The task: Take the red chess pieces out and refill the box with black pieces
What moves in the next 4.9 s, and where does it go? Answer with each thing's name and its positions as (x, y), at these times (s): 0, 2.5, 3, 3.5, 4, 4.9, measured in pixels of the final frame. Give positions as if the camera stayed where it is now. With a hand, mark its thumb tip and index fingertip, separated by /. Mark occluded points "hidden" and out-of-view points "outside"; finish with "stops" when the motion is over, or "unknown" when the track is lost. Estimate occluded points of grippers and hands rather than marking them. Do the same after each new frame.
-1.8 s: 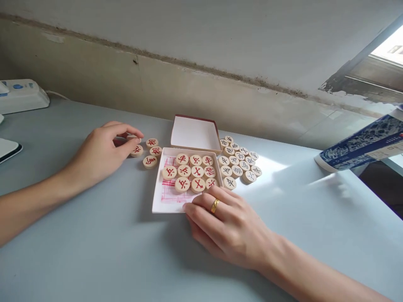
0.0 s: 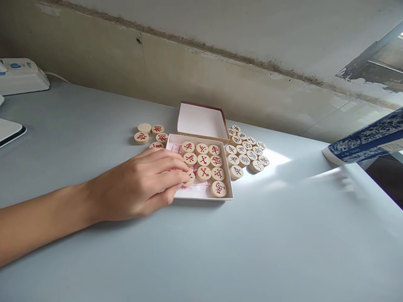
round wooden red chess piece: (189, 177) (186, 178) (188, 177) (185, 178) (153, 118) (150, 121)
left hand: (177, 182)/(189, 184) (176, 182)/(186, 185) (184, 213)/(194, 190) (185, 214)/(189, 193) (149, 118)/(156, 126) (150, 129)/(156, 128)

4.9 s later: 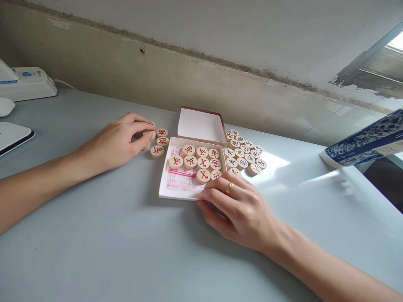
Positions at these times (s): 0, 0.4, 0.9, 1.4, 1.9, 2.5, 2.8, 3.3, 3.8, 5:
round wooden red chess piece: (176, 162) (176, 162) (176, 162) (176, 162) (176, 162) (175, 165) (175, 166) (174, 169) (169, 140) hidden
left hand: (152, 133)/(157, 132) (151, 134)/(156, 136) (156, 138)/(165, 142) (158, 140)/(165, 145) (173, 188)/(178, 195) (178, 197)/(187, 190) (179, 198)/(188, 182) (180, 199)/(179, 182) (162, 146)/(174, 147) (159, 153)/(172, 146)

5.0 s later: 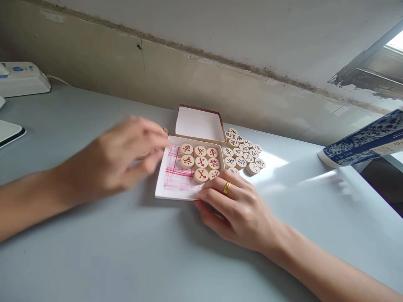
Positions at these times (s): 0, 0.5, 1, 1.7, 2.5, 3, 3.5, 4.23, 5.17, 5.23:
round wooden red chess piece: (201, 175) (201, 173) (193, 176) (183, 180) (176, 166) (129, 123) (135, 124) stops
left hand: (156, 152)/(169, 145) (175, 199)/(187, 187) (173, 193)/(182, 192) (173, 198)/(183, 195) (167, 167)/(176, 170) (129, 118)/(130, 119) (166, 192)/(176, 195) (168, 199)/(179, 207) unknown
right hand: (199, 198)/(200, 205) (197, 199)/(199, 195) (197, 200)/(190, 191) (200, 202)/(190, 199) (200, 201)/(193, 198) (201, 203)/(194, 201) (199, 202)/(193, 202) (193, 212)/(201, 204) (193, 217)/(193, 205) (194, 215)/(193, 206)

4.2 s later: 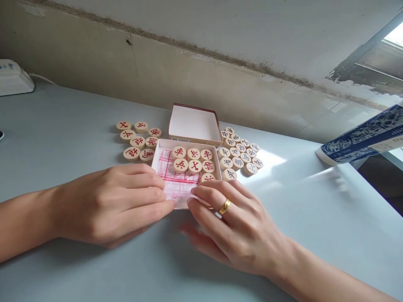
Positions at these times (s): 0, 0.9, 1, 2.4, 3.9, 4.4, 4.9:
round wooden red chess piece: hidden (200, 197) (200, 197) (171, 196) (135, 125) stops
right hand: (185, 219)/(194, 209) (185, 225)/(186, 211) (186, 223)/(186, 212) (202, 278)/(196, 276) (183, 211)/(190, 187) (182, 218)/(183, 194) (186, 207)/(186, 191)

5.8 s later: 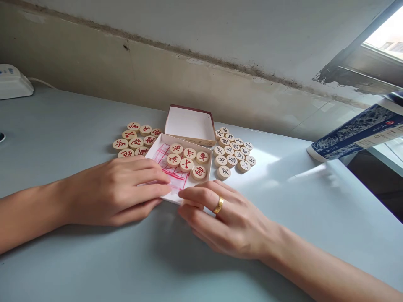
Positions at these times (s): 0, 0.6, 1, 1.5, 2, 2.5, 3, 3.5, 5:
round wooden red chess piece: (190, 199) (180, 201) (177, 207) (174, 214) (175, 217) (179, 214) (178, 192) (127, 112) (127, 128)
left hand: (158, 196)/(169, 194) (159, 200)/(166, 195) (161, 204)/(165, 199) (159, 206)/(166, 204) (162, 218)/(167, 210) (169, 218)/(177, 206) (155, 197)/(174, 199) (118, 114)/(127, 111) (154, 197)/(160, 191)
right hand: (188, 209)/(186, 213) (191, 216)/(181, 217) (190, 220)/(181, 224) (189, 227)/(183, 233) (189, 224)/(178, 225) (189, 228)/(181, 228) (188, 222)/(181, 226) (187, 211)/(179, 197) (179, 209)/(182, 186)

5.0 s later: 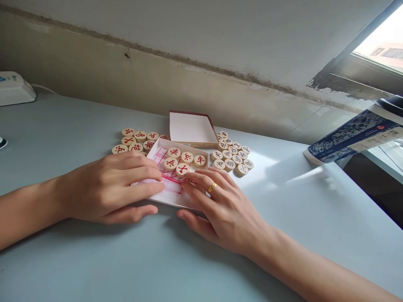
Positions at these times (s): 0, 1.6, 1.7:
round wooden red chess piece: (191, 180) (179, 195) (180, 192)
left hand: (153, 200)/(159, 195) (157, 200)/(155, 205) (157, 201)/(155, 204)
right hand: (177, 212)/(181, 189) (182, 215)/(172, 200) (181, 216)/(174, 203)

